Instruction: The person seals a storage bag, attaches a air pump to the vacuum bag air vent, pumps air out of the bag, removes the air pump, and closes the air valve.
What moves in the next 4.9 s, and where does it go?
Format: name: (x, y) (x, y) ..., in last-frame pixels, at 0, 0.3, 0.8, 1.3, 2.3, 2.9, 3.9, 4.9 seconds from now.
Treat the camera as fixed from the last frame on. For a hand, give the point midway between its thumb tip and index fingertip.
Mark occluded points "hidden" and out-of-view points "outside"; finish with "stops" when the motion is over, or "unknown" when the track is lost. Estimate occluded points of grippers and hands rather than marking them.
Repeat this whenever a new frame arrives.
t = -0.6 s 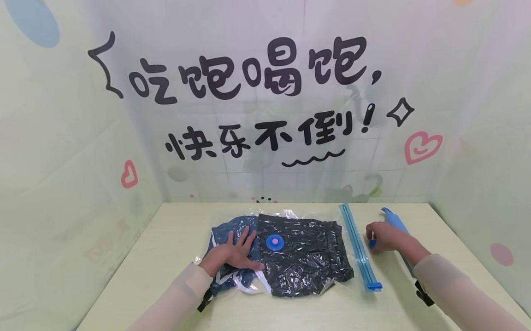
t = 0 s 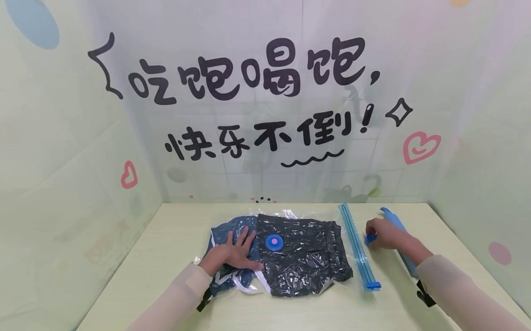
round blue valve cap: (370, 239) (364, 221) (331, 213) (292, 228) (273, 242) stops
right hand: (360, 240) (352, 224) (320, 215) (281, 230) (264, 244) stops

